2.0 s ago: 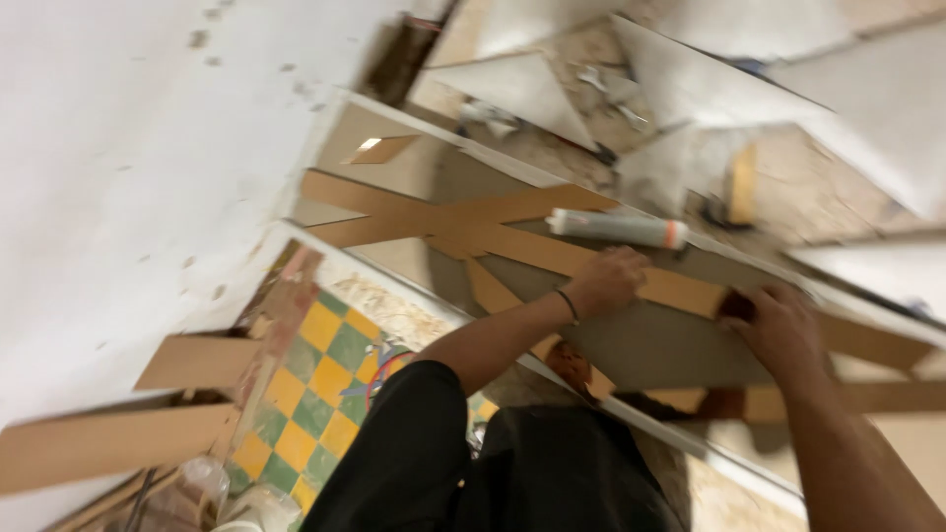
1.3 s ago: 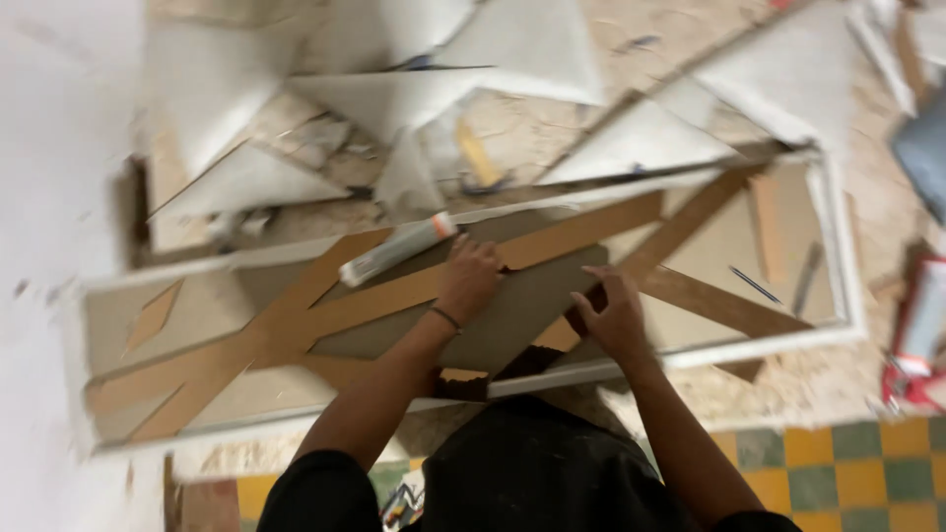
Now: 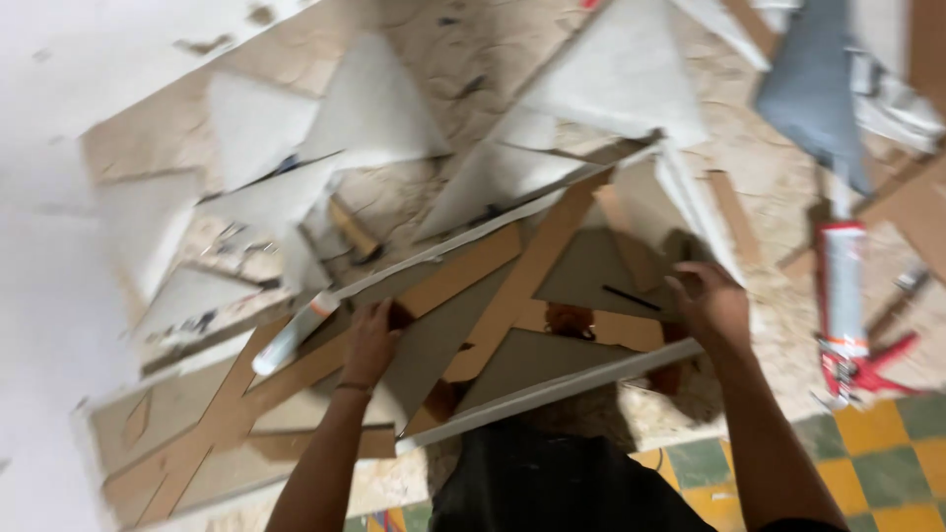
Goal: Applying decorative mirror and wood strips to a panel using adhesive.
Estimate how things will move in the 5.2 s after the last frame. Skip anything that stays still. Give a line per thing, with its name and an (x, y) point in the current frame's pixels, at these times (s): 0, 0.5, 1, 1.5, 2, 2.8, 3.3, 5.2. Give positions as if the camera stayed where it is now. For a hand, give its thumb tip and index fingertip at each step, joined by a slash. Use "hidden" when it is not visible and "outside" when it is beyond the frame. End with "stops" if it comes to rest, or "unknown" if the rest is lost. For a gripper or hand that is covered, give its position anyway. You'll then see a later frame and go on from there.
sealant tube with orange band: (296, 334) (296, 334) (296, 334) (296, 334) (296, 334) (318, 304) (251, 208) hidden
long bronze mirror strip: (325, 362) (368, 323) (351, 322) stops
short pointed bronze mirror strip: (318, 443) (318, 443) (320, 419) (311, 391) (333, 407) (212, 392) stops
short tan wood strip: (733, 216) hidden hidden hidden hidden hidden hidden (765, 248)
small diamond-shaped mirror piece: (229, 405) (229, 405) (229, 405) (208, 415) (245, 424) (160, 424) (94, 424) (94, 424)
left hand: (397, 333)/(389, 299) (422, 325)/(400, 291) (303, 397)/(284, 378) (219, 411)/(218, 406) (276, 436)/(272, 426) (319, 333)/(302, 306) (244, 243)/(224, 224) unknown
right hand: (672, 284)/(684, 267) (640, 234)/(648, 221) (559, 269)/(560, 250) (351, 402)/(356, 361) (381, 397)/(376, 379) (372, 465)/(362, 447) (462, 356)/(458, 337) (759, 295)/(758, 289)

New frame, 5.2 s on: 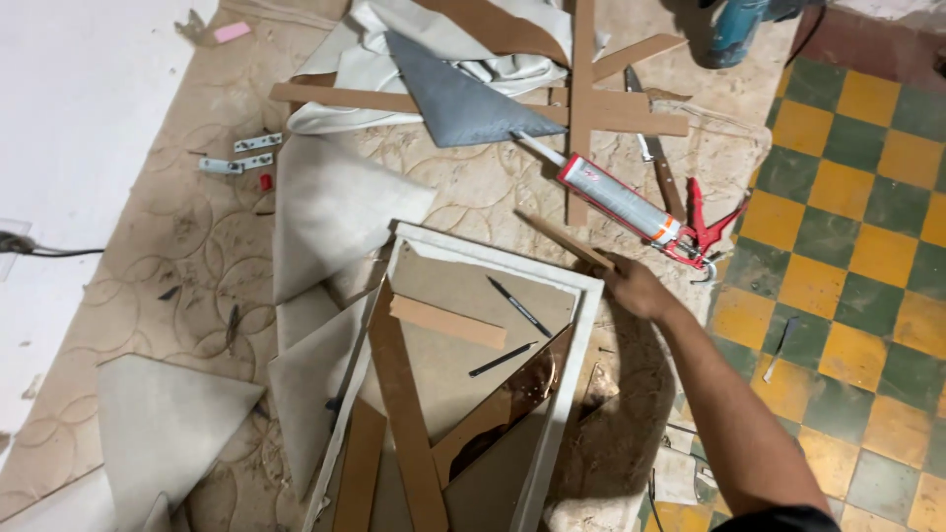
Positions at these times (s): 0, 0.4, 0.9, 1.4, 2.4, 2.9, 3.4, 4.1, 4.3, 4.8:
red caulking gun: (628, 204) (656, 212) (691, 180) (568, 254) (568, 254) (568, 254) hidden hidden hidden hidden
short tan wood strip: (565, 241) (623, 270) (623, 270) (580, 320) outside outside outside outside outside outside
right hand: (607, 277)/(601, 264) (667, 270)/(696, 234) (685, 243)/(712, 209) (582, 351)/(595, 312) outside outside outside/(502, 525) outside outside outside

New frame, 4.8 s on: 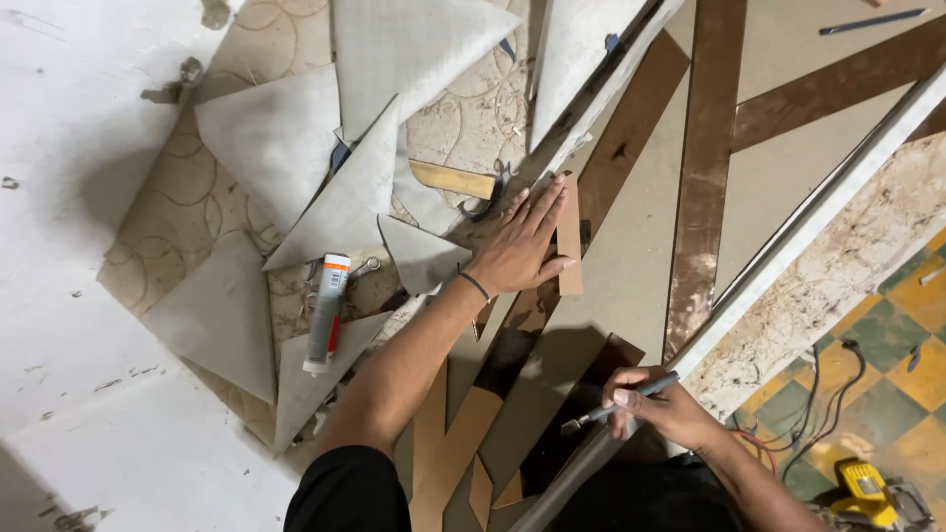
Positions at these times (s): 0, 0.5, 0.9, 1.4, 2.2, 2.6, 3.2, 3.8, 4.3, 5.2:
short tan wood strip: (569, 235) (575, 233) (570, 229) (569, 230) (568, 220) (565, 208) (563, 193) (552, 173) (551, 175) (553, 188)
pen-style glass cutter: (621, 402) (572, 407) (585, 413) (610, 376) (625, 220) (591, 179) (574, 149) (574, 145) (574, 155) (577, 164)
left hand: (573, 256)/(561, 189) (577, 256)/(568, 190) (574, 252)/(564, 184) (573, 253)/(566, 184) (571, 250)/(569, 178) (574, 243)/(568, 175) (573, 233)/(569, 176) (563, 216)/(559, 161) (563, 218)/(561, 161) (566, 233)/(563, 172)
right hand: (616, 395)/(607, 406) (571, 425)/(560, 404) (588, 415)/(596, 406) (627, 376)/(625, 359) (654, 248)/(664, 247) (601, 229)/(603, 219) (577, 199)/(587, 179) (582, 194)/(588, 167) (579, 205)/(586, 168) (578, 206)/(583, 171)

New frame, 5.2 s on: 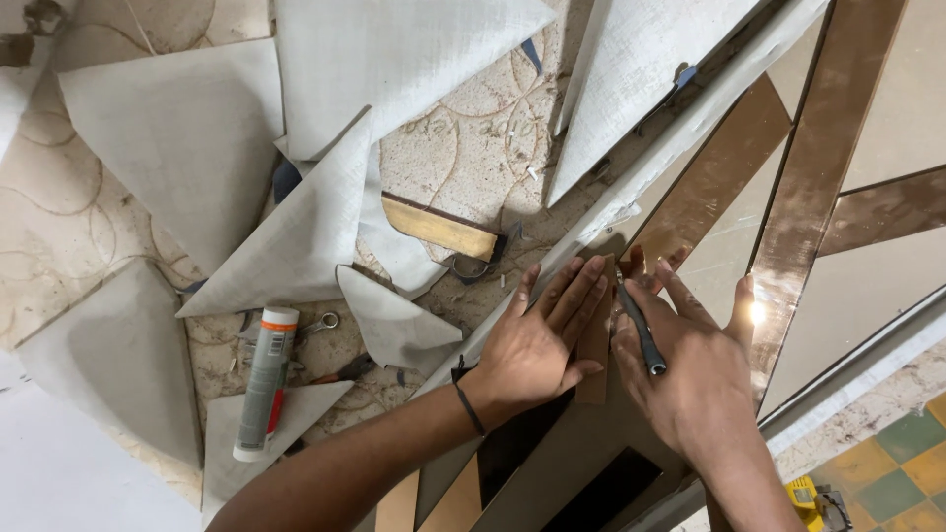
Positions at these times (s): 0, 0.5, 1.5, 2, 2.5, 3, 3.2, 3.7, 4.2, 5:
long bronze mirror strip: (532, 429) (532, 429) (532, 429) (532, 429) (532, 429) (532, 429) (504, 493) (513, 528) outside outside
short tan wood strip: (596, 334) (603, 337) (523, 392) stops
pen-style glass cutter: (639, 321) (642, 410) (651, 444) stops
left hand: (603, 368)/(600, 276) (571, 365)/(602, 283) (607, 524)/(592, 471) outside/(748, 529) (698, 455)/(650, 396) (599, 378)/(526, 348) (599, 378)/(538, 347) (639, 446)/(588, 372) (660, 376)/(645, 381) (661, 414)/(644, 451)
right hand: (626, 347)/(632, 286) (628, 435)/(630, 380) (600, 423)/(626, 355) outside/(743, 477) (814, 485)/(784, 421) (838, 488)/(790, 428) (813, 478)/(766, 437) (690, 367)/(707, 387) (696, 410)/(702, 438) (739, 499)/(777, 475)

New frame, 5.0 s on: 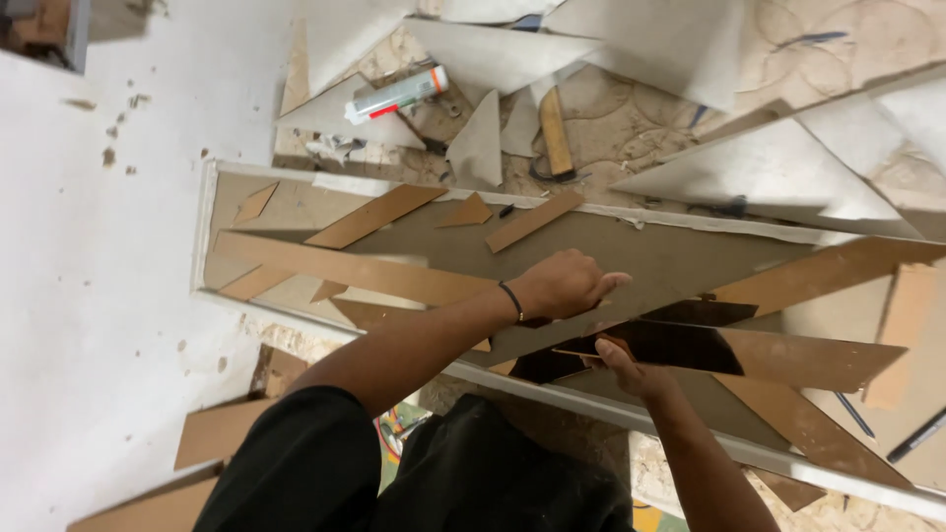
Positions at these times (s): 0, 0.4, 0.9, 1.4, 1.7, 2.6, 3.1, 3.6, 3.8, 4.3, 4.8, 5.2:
long bronze mirror strip: (406, 279) (411, 272) (383, 281) (383, 281) (383, 281) (383, 281) (383, 281) (388, 271) (372, 268) (381, 239) stops
angled bronze mirror strip piece: (732, 353) (777, 404) (777, 520) outside outside (580, 491) (659, 386) (633, 278) (583, 260) (585, 247) stops
short tan wood strip: (534, 220) (534, 220) (534, 220) (534, 220) (534, 220) (534, 220) (534, 220) (552, 280) (543, 299) (512, 268) stops
left hand: (624, 275)/(575, 300) (624, 275)/(606, 281) (615, 451)/(628, 449) outside (429, 490)/(443, 499) (493, 433)/(510, 449) (594, 340)/(603, 332) (529, 278)/(548, 262) (520, 300)/(534, 281) (528, 227)/(536, 190) (527, 215)/(535, 195) (531, 212)/(541, 194)
right hand: (590, 342)/(594, 367) (683, 354)/(655, 379) (646, 400)/(642, 431) outside/(518, 531) outside outside/(679, 518) (655, 435)/(696, 396) (634, 315)/(659, 280) (585, 286)/(600, 251) (581, 270)/(589, 243) (577, 268)/(587, 250) (578, 272)/(590, 252)

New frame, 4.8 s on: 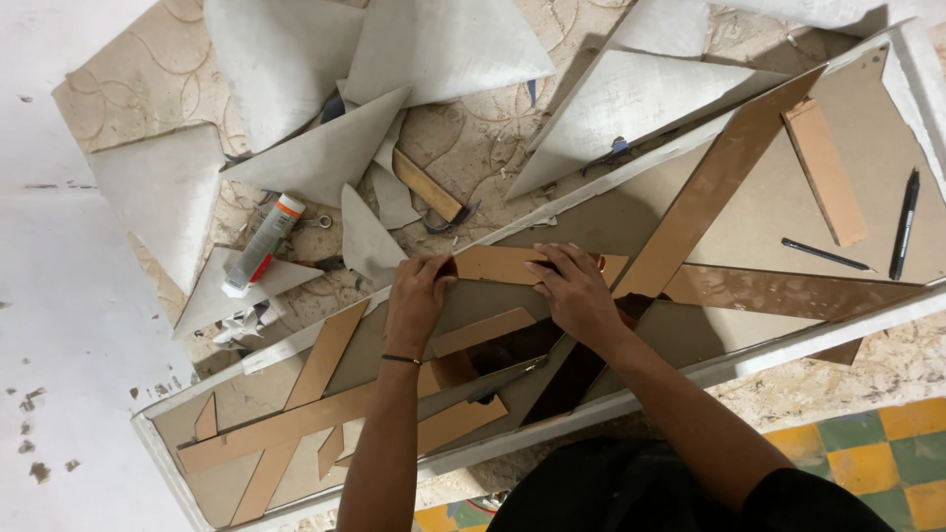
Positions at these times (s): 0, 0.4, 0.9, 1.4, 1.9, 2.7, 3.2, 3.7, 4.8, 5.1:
right hand: (532, 284)/(528, 264) (536, 286)/(531, 264) (539, 286)/(531, 262) (543, 284)/(531, 264) (546, 284)/(529, 265) (548, 283)/(530, 266) (547, 286)/(528, 267) (547, 287)/(529, 269) (529, 322)/(515, 295) (550, 300)/(547, 272)

